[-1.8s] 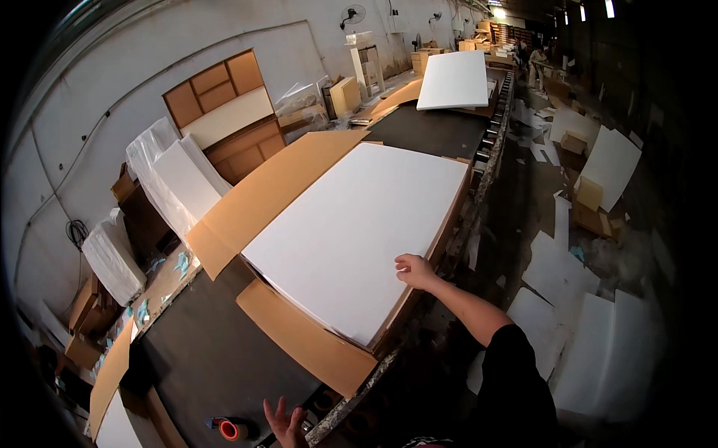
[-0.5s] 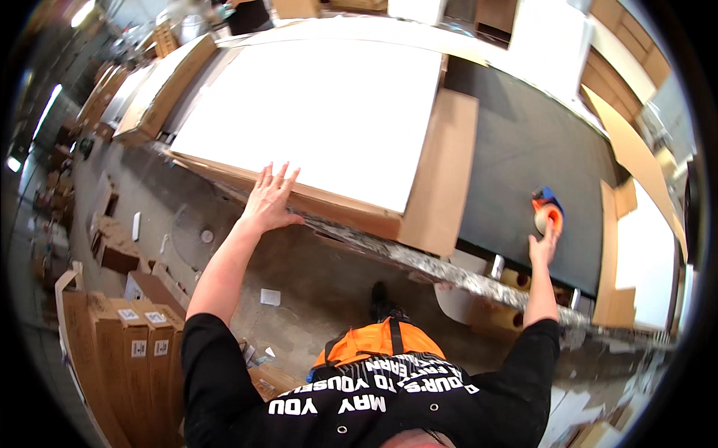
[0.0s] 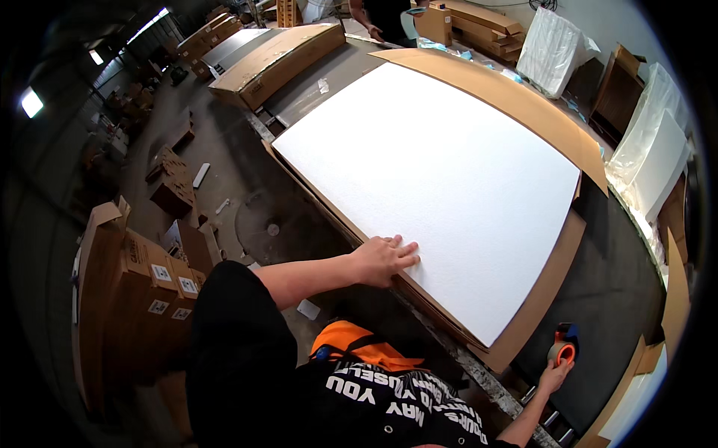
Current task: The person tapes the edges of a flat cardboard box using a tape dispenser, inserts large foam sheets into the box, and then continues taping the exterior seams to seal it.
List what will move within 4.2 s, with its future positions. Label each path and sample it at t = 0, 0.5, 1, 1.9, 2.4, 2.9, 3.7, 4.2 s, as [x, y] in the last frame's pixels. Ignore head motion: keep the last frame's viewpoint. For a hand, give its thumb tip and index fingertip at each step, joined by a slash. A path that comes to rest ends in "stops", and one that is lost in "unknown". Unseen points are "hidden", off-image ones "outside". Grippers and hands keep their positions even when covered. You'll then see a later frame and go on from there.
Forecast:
large flat cardboard box: [432, 196] [437, 176] [444, 178] [447, 178] [456, 200] [465, 209] [470, 221] [458, 219]
orange and blue tape dispenser: [564, 347] [553, 337] stops
left hand: [397, 284]/[419, 255] [294, 190]/[318, 151] [335, 183]/[346, 153] [350, 227]/[391, 201] [356, 219]/[385, 201] [375, 252]/[420, 246] [493, 154]/[499, 142] [519, 102]/[512, 99]
right hand: [556, 364]/[568, 359] [415, 289]/[462, 269] [432, 270]/[472, 253] [403, 263]/[412, 255] [425, 296]/[444, 296] [432, 303]/[443, 303] [437, 273]/[447, 271] [423, 272]/[426, 275]

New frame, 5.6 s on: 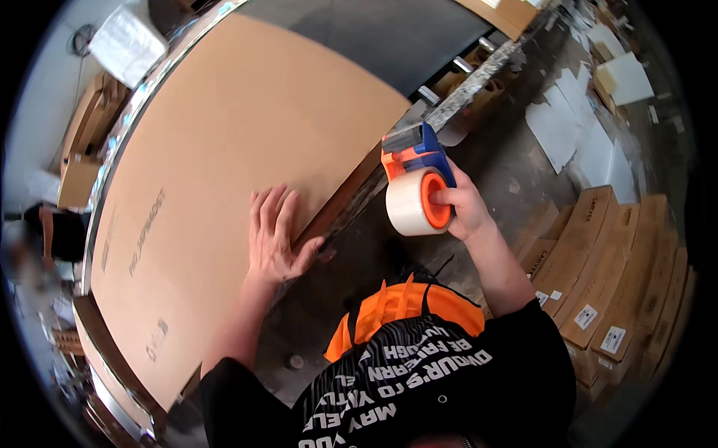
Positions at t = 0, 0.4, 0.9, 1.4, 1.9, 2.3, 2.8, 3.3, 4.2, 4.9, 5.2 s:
large flat cardboard box: [230, 179] [199, 248] [207, 237] [211, 229] [192, 263] [176, 285] [176, 302] [160, 309] [150, 332] [167, 337] [144, 367]
orange and blue tape dispenser: [417, 185] [350, 251] [331, 190] [362, 224] [384, 249] [306, 271] [282, 297] [304, 334] [210, 233] stops
left hand: [318, 237]/[291, 192] [311, 228]/[271, 188] [315, 236]/[283, 200] [309, 231]/[276, 186] [288, 277]/[238, 233] [230, 336]/[206, 310] [233, 333]/[212, 313] [208, 353]/[184, 336] [182, 388]/[174, 377] [182, 402]/[182, 389] [179, 402]/[181, 395]
right hand: [436, 200]/[419, 152] [375, 246]/[342, 201] [323, 189]/[320, 173] [350, 242]/[350, 229] [379, 260]/[366, 237] [282, 299]/[253, 261] [253, 328]/[249, 300] [282, 362]/[273, 345] [105, 251]/[91, 236] [91, 248]/[95, 236] [158, 362]/[147, 346]

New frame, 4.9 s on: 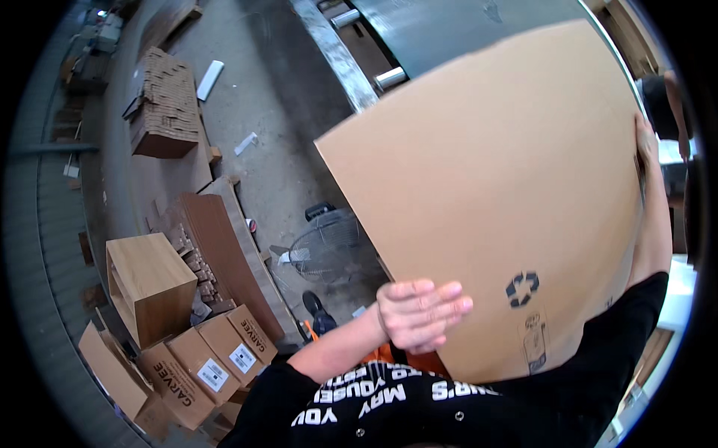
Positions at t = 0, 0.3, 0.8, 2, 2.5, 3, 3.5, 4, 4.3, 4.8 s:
large flat cardboard box: [505, 202] [533, 221] [559, 299] [549, 287] [555, 281] [549, 248] [550, 252] [549, 267] [547, 290] [547, 290]
orange and blue tape dispenser: [548, 383] [548, 383] [548, 383] [428, 345] [399, 329] [406, 253] [413, 235] [364, 292] [366, 319] [438, 317]
left hand: [437, 332]/[452, 308] [425, 286]/[430, 272] [415, 257]/[487, 253] [415, 263]/[462, 298] [391, 200]/[444, 180] [386, 207]/[425, 186] [405, 250]/[472, 218] [388, 220]/[419, 158] [346, 330]/[352, 340] [328, 139]/[321, 133]
right hand: [635, 108]/[632, 112] [519, 265]/[543, 221] [465, 327]/[477, 318] [408, 388]/[432, 377] [388, 349]/[411, 343] [364, 266]/[403, 266] [335, 240]/[367, 242] [339, 353]/[341, 349] [341, 387]/[318, 396] [394, 400]/[392, 387]

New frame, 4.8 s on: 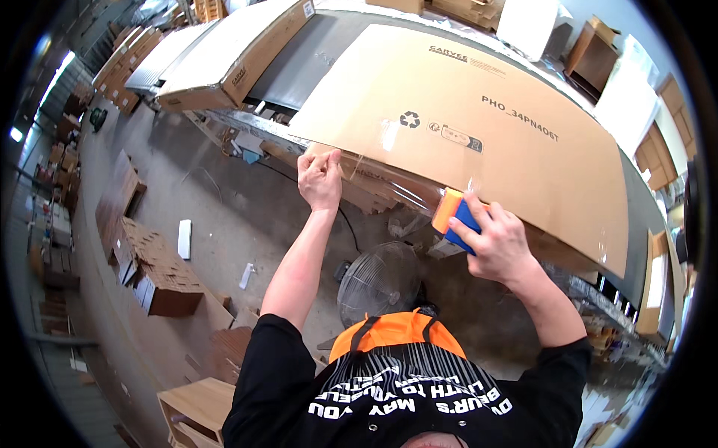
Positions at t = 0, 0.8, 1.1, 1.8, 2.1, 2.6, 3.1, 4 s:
large flat cardboard box: [471, 140] [492, 135] [503, 153] [541, 170] [553, 173] [504, 160] [490, 148] [501, 134]
orange and blue tape dispenser: [457, 218] [436, 191] [514, 233] [590, 271] [590, 273] [579, 276] [588, 239] [587, 265]
left hand: [334, 153]/[327, 157] [372, 151]/[371, 138] [345, 146]/[345, 134] [445, 181]/[440, 160] [561, 258]/[566, 220] [563, 262]/[576, 223] [424, 203]/[425, 153] [278, 138]/[276, 143]
right hand: [474, 247]/[456, 222] [443, 220]/[438, 203] [516, 259]/[511, 238] [595, 293]/[594, 277] [597, 297]/[594, 283] [584, 286]/[574, 273] [596, 251]/[594, 235] [591, 271]/[600, 268]

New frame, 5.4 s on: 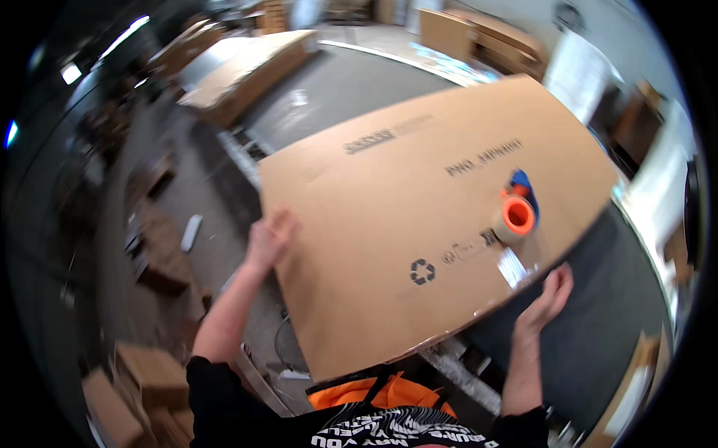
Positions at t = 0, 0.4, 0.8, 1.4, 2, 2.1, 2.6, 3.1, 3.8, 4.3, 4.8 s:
large flat cardboard box: [432, 213] [443, 222] [454, 227] [502, 321] [487, 345] [479, 316] [485, 313] [487, 330] [473, 282] [442, 302] [447, 321]
orange and blue tape dispenser: [516, 209] [516, 209] [516, 209] [516, 209] [516, 209] [516, 209] [516, 209] [516, 209] [533, 254] [496, 395] [389, 416]
left hand: [302, 226]/[292, 212] [302, 139]/[289, 142] [292, 157]/[276, 160] [331, 338]/[300, 329] [344, 406]/[401, 365] [354, 399]/[411, 368] [374, 377]/[415, 373] [372, 381]/[409, 370] [412, 417]/[452, 411] [419, 410]/[460, 390] [410, 406]/[453, 398]
right hand: [547, 278]/[553, 269] [380, 360]/[369, 358] [402, 375]/[386, 374] [559, 379]/[552, 382] [457, 447]/[466, 444] [509, 428]/[534, 409] outside/[463, 433] [462, 420]/[461, 408] [547, 281]/[561, 260] [484, 426]/[507, 412] [395, 416]/[405, 412]

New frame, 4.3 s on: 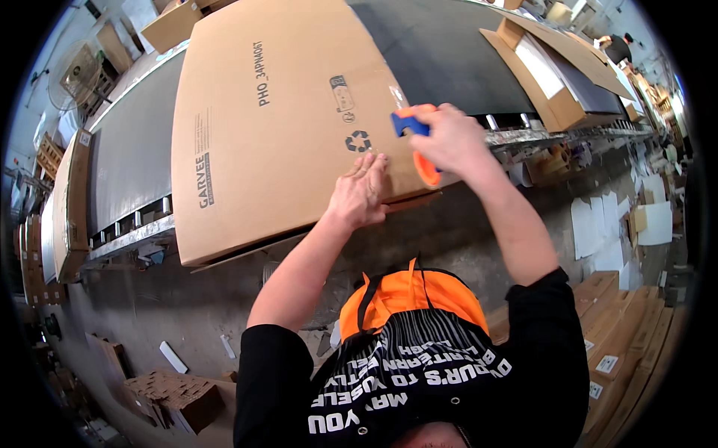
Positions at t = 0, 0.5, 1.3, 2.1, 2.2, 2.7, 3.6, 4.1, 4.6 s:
large flat cardboard box: [286, 129] [301, 130] [288, 140] [231, 134] [246, 130] [253, 146] [271, 135] [243, 137] [196, 178]
orange and blue tape dispenser: [418, 140] [406, 256] [387, 257] [210, 223] [203, 210] [257, 271] [311, 295] [259, 260] [151, 275]
left hand: [386, 207]/[382, 158] [377, 213]/[387, 169] [386, 220]/[377, 167] [215, 260]/[194, 229] [223, 257]/[203, 227] [210, 255]/[193, 227] [232, 252]/[228, 223] [324, 222]/[332, 218] [170, 270]/[179, 264]
right hand: [418, 139]/[424, 122] [391, 241]/[393, 232] [385, 265]/[383, 250] [204, 237]/[208, 209] [195, 216]/[204, 201] [231, 283]/[237, 272] [321, 295]/[325, 266] [259, 263]/[278, 243] [147, 280]/[161, 267]

